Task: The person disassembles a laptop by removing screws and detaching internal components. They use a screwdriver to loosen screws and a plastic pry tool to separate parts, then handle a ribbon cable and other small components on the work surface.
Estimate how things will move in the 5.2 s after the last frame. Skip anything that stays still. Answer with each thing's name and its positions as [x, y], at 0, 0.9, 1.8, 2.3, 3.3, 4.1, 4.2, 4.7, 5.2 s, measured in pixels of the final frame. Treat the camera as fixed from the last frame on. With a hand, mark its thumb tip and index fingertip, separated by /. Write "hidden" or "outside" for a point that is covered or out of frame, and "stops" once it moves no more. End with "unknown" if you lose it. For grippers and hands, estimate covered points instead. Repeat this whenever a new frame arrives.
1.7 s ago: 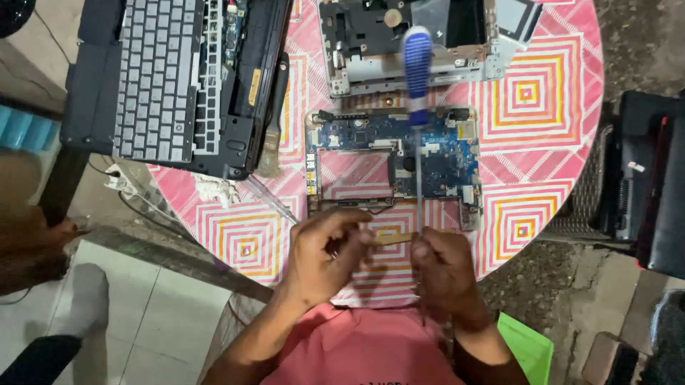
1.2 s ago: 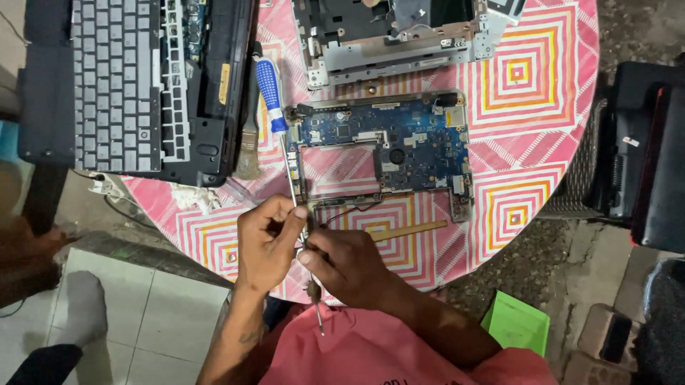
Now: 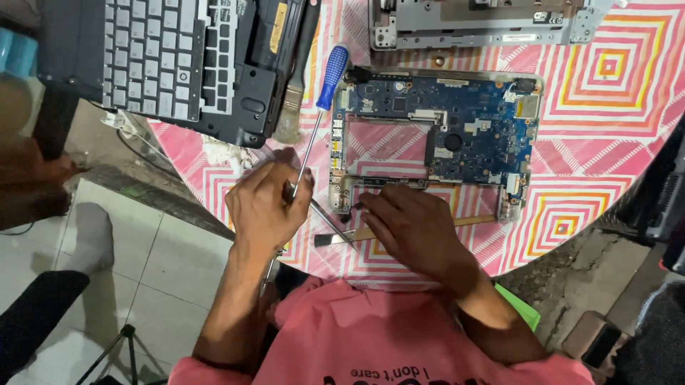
blue-handled screwdriver: [304, 164] [319, 134] [329, 124] [327, 133] [327, 133] [327, 133] [327, 133] [327, 133] [326, 139]
black cable with connector: [351, 211] [418, 202] [476, 199] [454, 206] [407, 226] [397, 211] [401, 217] [405, 225] [410, 224]
left hand: [307, 175]/[293, 185] [325, 152]/[312, 166] [331, 152]/[319, 157] [340, 185]/[340, 188] [414, 284]/[411, 276] [382, 248]/[391, 232] [374, 247]/[369, 218] [331, 190]/[323, 166] [332, 188]/[326, 180]
right hand: [362, 214]/[362, 202] [384, 237]/[379, 236] [441, 243]/[430, 232] [431, 249]/[426, 239] [419, 208]/[413, 197] [419, 193]/[412, 189] [420, 193]/[416, 194] [424, 192]/[413, 188] [422, 190]/[415, 187]

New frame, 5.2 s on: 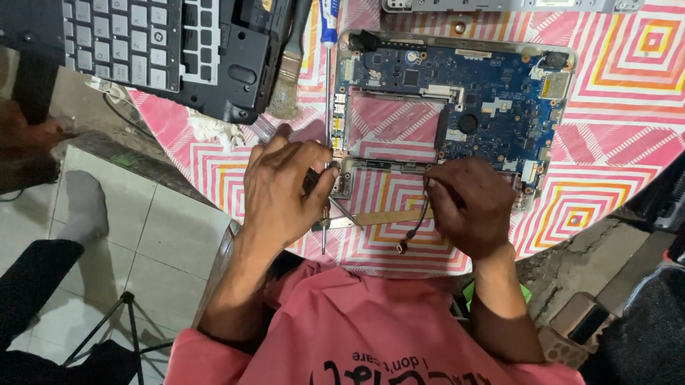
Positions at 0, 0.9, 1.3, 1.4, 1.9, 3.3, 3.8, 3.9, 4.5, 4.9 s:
blue-handled screwdriver: [327, 115] [307, 104] [310, 97] stops
black cable with connector: [420, 219] [413, 212] [411, 210] [413, 197] [408, 165] [411, 166] [402, 165] [401, 166] [385, 163] [383, 162]
left hand: [333, 172]/[327, 163] [315, 154]/[300, 144] [406, 237]/[393, 223] [401, 226]/[399, 222] [384, 189]/[385, 190] [388, 169]/[390, 179] [382, 168]/[386, 179] [380, 165]/[381, 178] [362, 169]/[363, 171] [353, 174]/[357, 173]
right hand: [432, 178]/[424, 174] [429, 179]/[423, 174] [428, 178]/[425, 175] [428, 175]/[424, 173] [460, 171]/[451, 173] [441, 182]/[427, 177] [407, 195]/[407, 174] [406, 192]/[406, 173] [406, 185]/[403, 168] [408, 186]/[403, 170]

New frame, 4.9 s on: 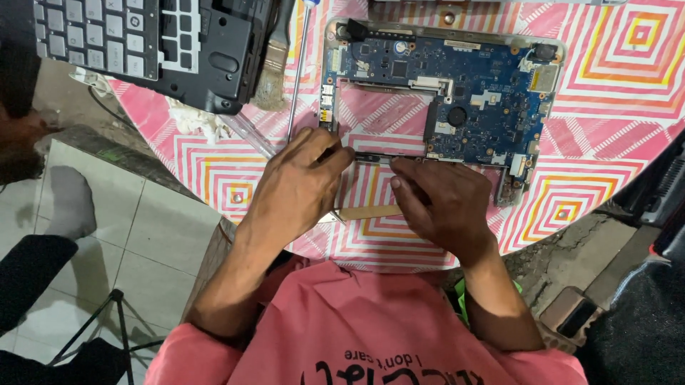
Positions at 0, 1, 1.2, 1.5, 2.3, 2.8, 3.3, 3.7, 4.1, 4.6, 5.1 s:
left hand: [340, 167]/[344, 167] [335, 161]/[337, 161] [332, 160]/[333, 166] [331, 162]/[327, 170] [321, 153]/[326, 158] [318, 158]/[321, 156] [317, 161]/[317, 159] [341, 174]/[337, 180] [357, 173]/[347, 169] [339, 179]/[336, 182] [262, 171]/[276, 149]
right hand: [396, 179]/[390, 163] [394, 180]/[392, 167] [394, 179]/[391, 166] [394, 179]/[390, 165] [393, 178]/[391, 166] [393, 178]/[391, 167] [393, 178]/[391, 165] [393, 178]/[388, 168] [394, 179]/[390, 163] [385, 200]/[382, 190] [329, 225]/[342, 218]

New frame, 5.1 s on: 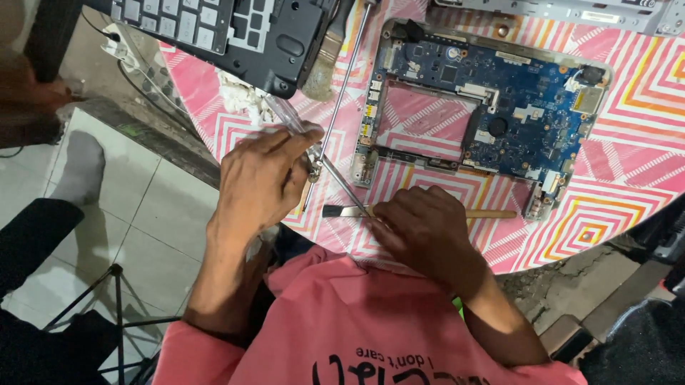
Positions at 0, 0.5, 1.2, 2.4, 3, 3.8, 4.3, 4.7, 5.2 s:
clear-handled screwdriver: [322, 158] [322, 158] [324, 160] [358, 208] [521, 225] [482, 230] [475, 223] [476, 227] [487, 211]
left hand: [307, 157]/[322, 138] [326, 183]/[331, 144] [314, 181]/[318, 143] [389, 225]/[400, 200] [373, 176]/[375, 169] [381, 170]/[378, 168] [382, 169]/[384, 161] [385, 167]/[385, 162] [389, 173]/[386, 164]
right hand: [365, 218]/[377, 213] [358, 206]/[365, 205] [378, 203]/[371, 194] [396, 249]/[384, 236] [443, 192]/[438, 184] [427, 183]/[417, 175] [417, 179]/[412, 171] [425, 178]/[416, 177] [435, 170]/[424, 165]

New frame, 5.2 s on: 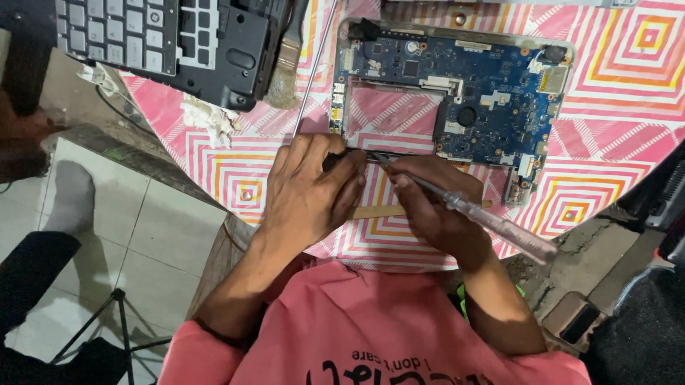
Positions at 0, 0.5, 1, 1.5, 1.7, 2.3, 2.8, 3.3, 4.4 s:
clear-handled screwdriver: [457, 203] [487, 210] [478, 207] [551, 219] [552, 218] [542, 223] [532, 224] [469, 213] [464, 235]
left hand: [360, 174]/[356, 165] [360, 173]/[360, 159] [366, 170]/[365, 155] [389, 206]/[393, 194] [433, 242]/[417, 242] [433, 244]/[415, 239] [418, 248]/[412, 240] [320, 172]/[301, 165] [339, 149]/[322, 159]
right hand: [401, 167]/[391, 164] [424, 173]/[420, 171] [419, 165]/[409, 167] [498, 174]/[492, 165] [496, 174]/[484, 162] [483, 181]/[475, 168] [477, 178]/[470, 166] [399, 190]/[397, 180] [404, 198]/[391, 187]

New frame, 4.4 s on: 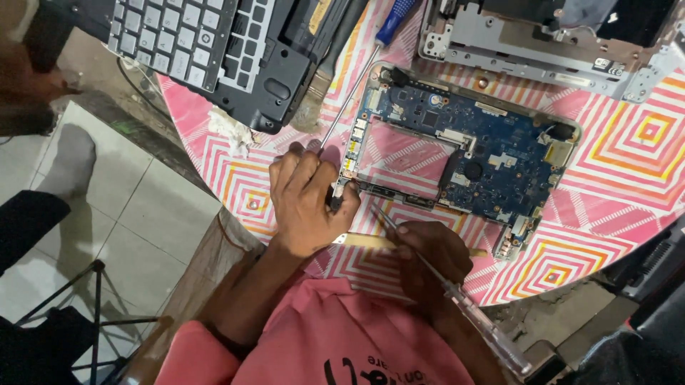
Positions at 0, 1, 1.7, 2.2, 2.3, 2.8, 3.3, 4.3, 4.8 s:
clear-handled screwdriver: [453, 292] [530, 270] [531, 270] [530, 264] [529, 264] [533, 263] [535, 262] [531, 257] [520, 244]
left hand: [349, 185]/[332, 191] outside [406, 130]/[412, 76] [407, 131]/[404, 72] [405, 129]/[401, 72] [406, 126]/[394, 73] [411, 132]/[409, 78] [407, 134]/[398, 79] [404, 133]/[399, 78]
right hand: [403, 246]/[392, 231] [469, 265]/[447, 259] [472, 269]/[448, 265] [473, 263]/[449, 262] [473, 262]/[449, 263] [476, 262]/[453, 261] [476, 262]/[452, 260] [473, 260]/[449, 258] [464, 252]/[441, 261]

